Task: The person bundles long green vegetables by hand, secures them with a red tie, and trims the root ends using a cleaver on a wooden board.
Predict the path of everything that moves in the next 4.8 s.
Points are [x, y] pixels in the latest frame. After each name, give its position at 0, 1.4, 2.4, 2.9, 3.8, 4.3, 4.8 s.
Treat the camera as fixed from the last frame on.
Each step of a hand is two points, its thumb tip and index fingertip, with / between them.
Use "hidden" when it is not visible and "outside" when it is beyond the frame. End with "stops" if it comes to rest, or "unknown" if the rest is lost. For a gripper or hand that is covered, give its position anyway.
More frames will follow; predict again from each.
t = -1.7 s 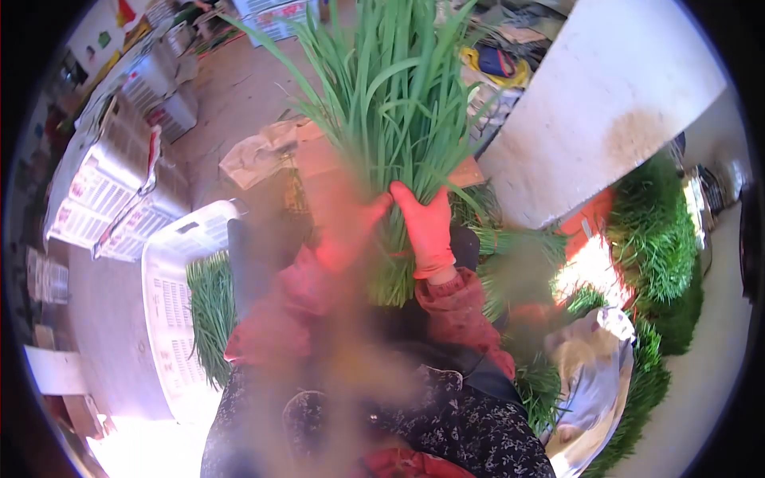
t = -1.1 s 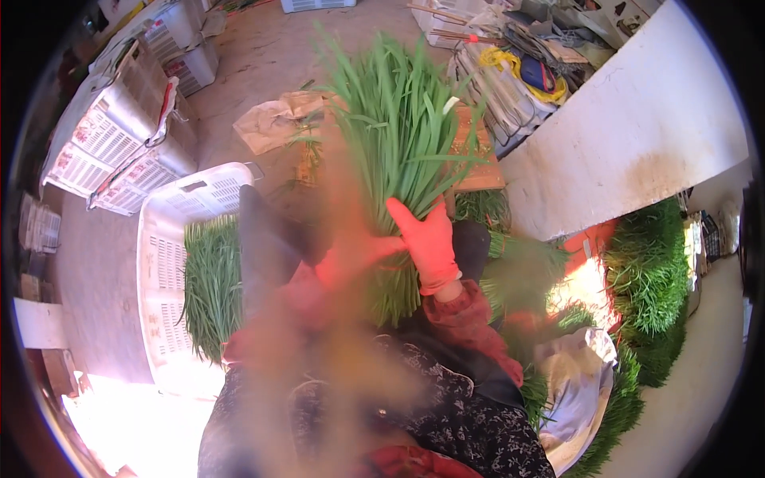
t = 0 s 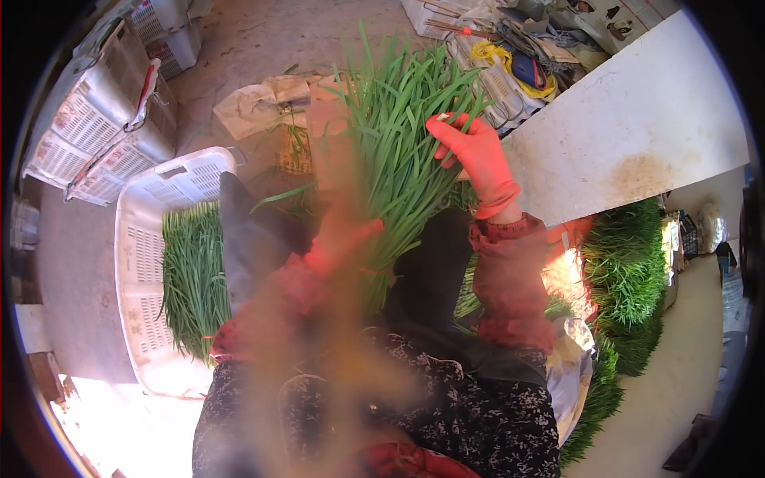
bundle of long green chives with red tie: [392, 185] [347, 166] [373, 184] [378, 185] [388, 192] [392, 187] [401, 189]
left hand: [372, 223]/[359, 182] [323, 193]/[328, 174] [330, 191]/[332, 179] [355, 188]/[364, 174] [379, 189]/[384, 183] unknown
right hand: [435, 124]/[433, 126] [364, 169]/[365, 153] [414, 198]/[414, 185] [418, 199]/[416, 183] [361, 147]/[361, 136] [406, 123]/[409, 117] [480, 66]/[459, 77]

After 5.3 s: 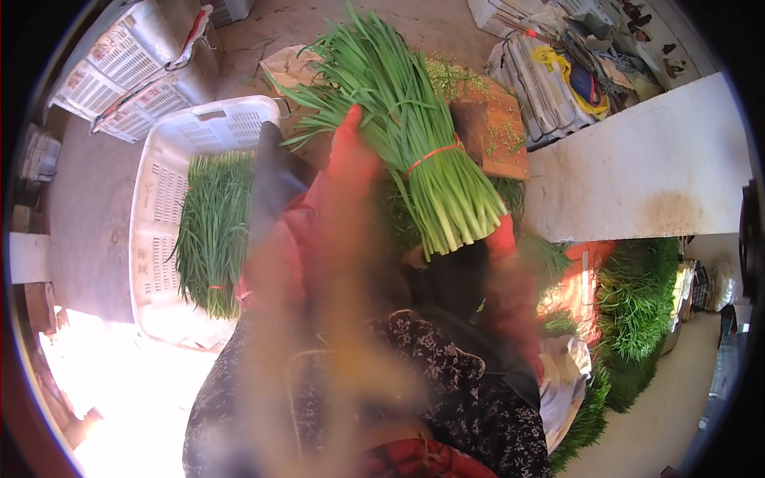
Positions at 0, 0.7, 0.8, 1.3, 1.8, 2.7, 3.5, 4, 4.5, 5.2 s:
bundle of long green chives with red tie: [406, 125] [407, 169] [407, 168] [408, 168] [407, 173] [407, 179] [406, 172] [413, 181] [417, 183] [411, 180]
left hand: [347, 107]/[363, 100] [369, 146]/[374, 145] [370, 150]/[373, 147] [374, 145]/[381, 144] [378, 142]/[386, 135] [377, 143]/[381, 139] [411, 209]/[393, 168] [408, 203]/[405, 181] [410, 199]/[408, 180] [404, 185]/[404, 170]
right hand: [480, 198]/[489, 178] [427, 189]/[426, 177] [429, 189]/[429, 178] [426, 199]/[421, 181] [421, 217]/[417, 210] [501, 178]/[491, 179] [416, 193]/[424, 177] [442, 201]/[448, 188] [411, 230]/[413, 219] [435, 276]/[427, 272]

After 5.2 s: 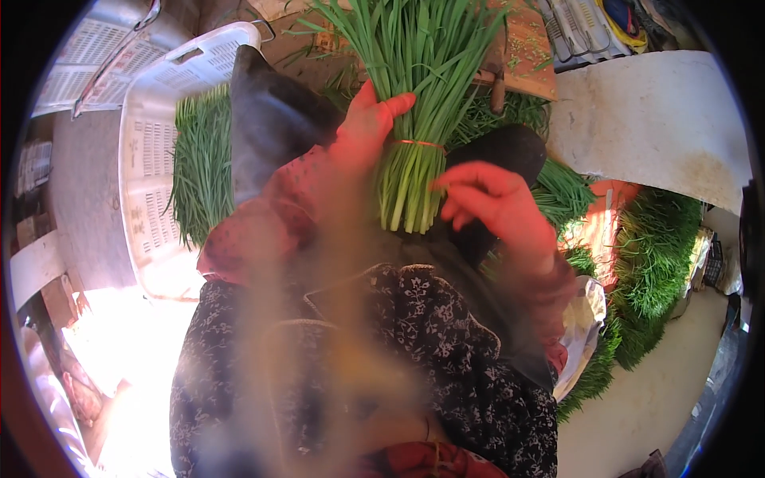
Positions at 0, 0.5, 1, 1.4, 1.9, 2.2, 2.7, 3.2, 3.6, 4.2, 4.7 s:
bundle of long green chives with red tie: [418, 90] [413, 77] [431, 58] [425, 65] [430, 59] [428, 50] [401, 50] [468, 38] [434, 75] [385, 76] [403, 71]
left hand: [410, 95]/[410, 79] [386, 78]/[396, 68] [424, 82]/[404, 43] [380, 75]/[378, 68] [401, 67]/[389, 51] [402, 74]/[393, 55] [357, 40]/[363, 32] [396, 34]/[423, 32] [446, 98]/[400, 7] [384, 21]/outside [415, 32]/outside
right hand: [448, 206]/[439, 200] [465, 160]/[452, 163] [417, 80]/[445, 59] [440, 104]/[449, 82] [430, 102]/[445, 82] [440, 77]/[461, 60] [513, 104]/[505, 90] [454, 84]/[477, 47] [422, 92]/[449, 77] [378, 90]/[418, 27] [397, 88]/[459, 32]

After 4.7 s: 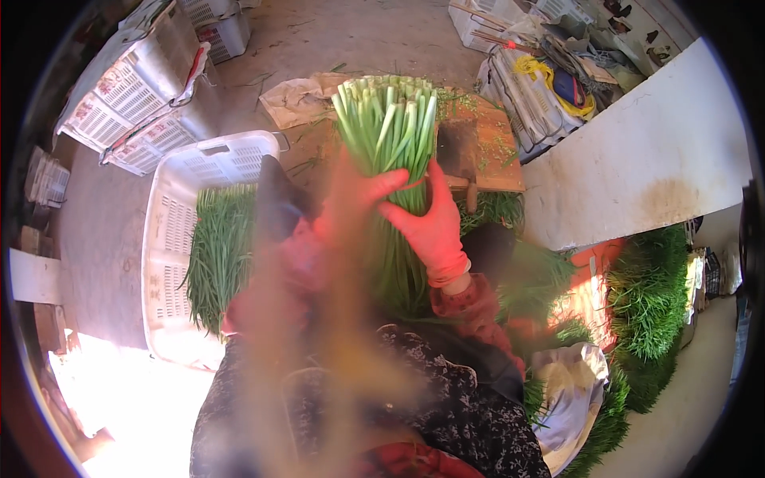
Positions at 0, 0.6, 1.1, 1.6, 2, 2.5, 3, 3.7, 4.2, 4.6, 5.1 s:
bundle of long green chives with red tie: [392, 191] [412, 212] [417, 215] [421, 215] [427, 222] [429, 224] [421, 213] [411, 212] stops
left hand: [397, 166]/[373, 119] [411, 177]/[403, 147] [415, 180]/[406, 156] [417, 182]/[410, 159] [430, 199]/[422, 166] [429, 198]/[427, 168] [408, 162]/[427, 159] [405, 157]/[418, 160] [392, 159]/[410, 161] [402, 160]/[413, 160] [395, 159]/[408, 159]
right hand: [389, 204]/[431, 155] [445, 164]/[459, 128] [450, 164]/[466, 138] [525, 126]/[519, 131] [464, 139]/[467, 136] [467, 141]/[462, 141] [438, 139]/[454, 112] [433, 163]/[425, 155] [455, 146]/[453, 137] [478, 115]/[480, 110] [430, 157]/[433, 147]

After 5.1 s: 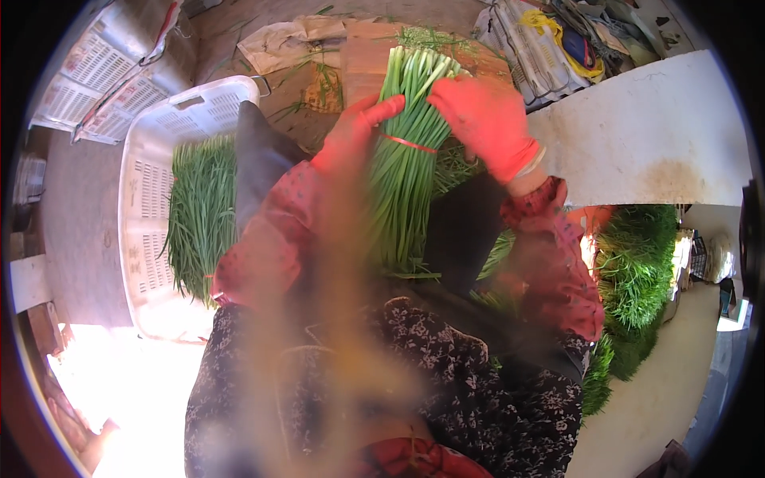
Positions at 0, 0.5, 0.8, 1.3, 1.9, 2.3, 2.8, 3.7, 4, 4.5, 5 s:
bundle of long green chives with red tie: [404, 158] [379, 152] [379, 157] [384, 161] [380, 167] [383, 168] [384, 134] [388, 96] [378, 117] [376, 132] [378, 133]
left hand: [395, 98]/[408, 98] [346, 90]/[377, 88] [348, 90]/[383, 85] [349, 99]/[383, 93] [351, 116]/[368, 98] [351, 114]/[377, 103] [343, 44]/[384, 42] [302, 18]/[334, 8] [324, 35]/[359, 25] [320, 48]/[354, 38] [315, 50]/[347, 40]
right hand: [436, 97]/[440, 86] [523, 92]/[529, 79] [401, 113]/[414, 101] [426, 119]/[448, 78] [425, 100]/[435, 63] [423, 95]/[424, 81] [387, 141]/[398, 95] [523, 153]/[527, 132] [441, 116]/[428, 88] [434, 122]/[428, 94] [420, 138]/[421, 120]

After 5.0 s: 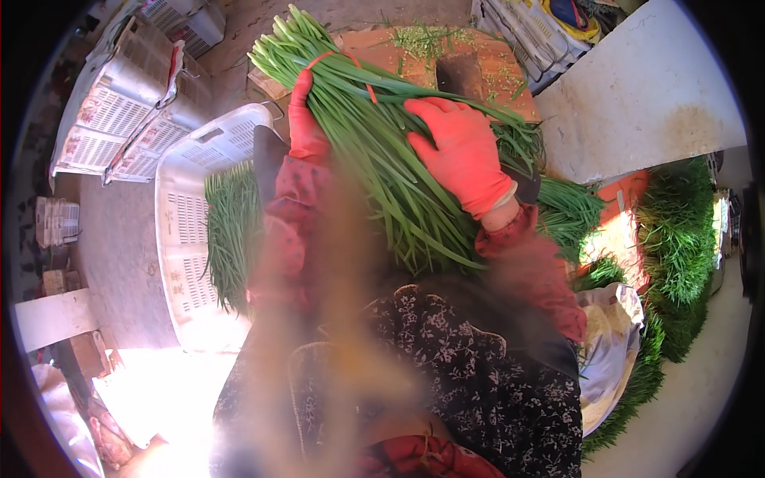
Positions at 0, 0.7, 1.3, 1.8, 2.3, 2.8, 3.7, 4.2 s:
bundle of long green chives with red tie: [377, 134] [387, 148] [392, 143] [408, 128] [353, 41] [353, 85] [363, 29] [380, 81]
left hand: [303, 70]/[331, 55] [327, 82]/[361, 70] [333, 73]/[364, 63] [311, 81]/[337, 68] [308, 99]/[339, 84] [310, 103]/[335, 82] [368, 24]/outside [380, 100]/[391, 59]
right hand: [416, 131]/[413, 114] [416, 131]/[409, 131] [437, 185]/[448, 182] [518, 118]/[512, 100] [474, 81]/[496, 46] [376, 289]/[337, 263] [451, 170]/[457, 154] [466, 132]/[479, 131]

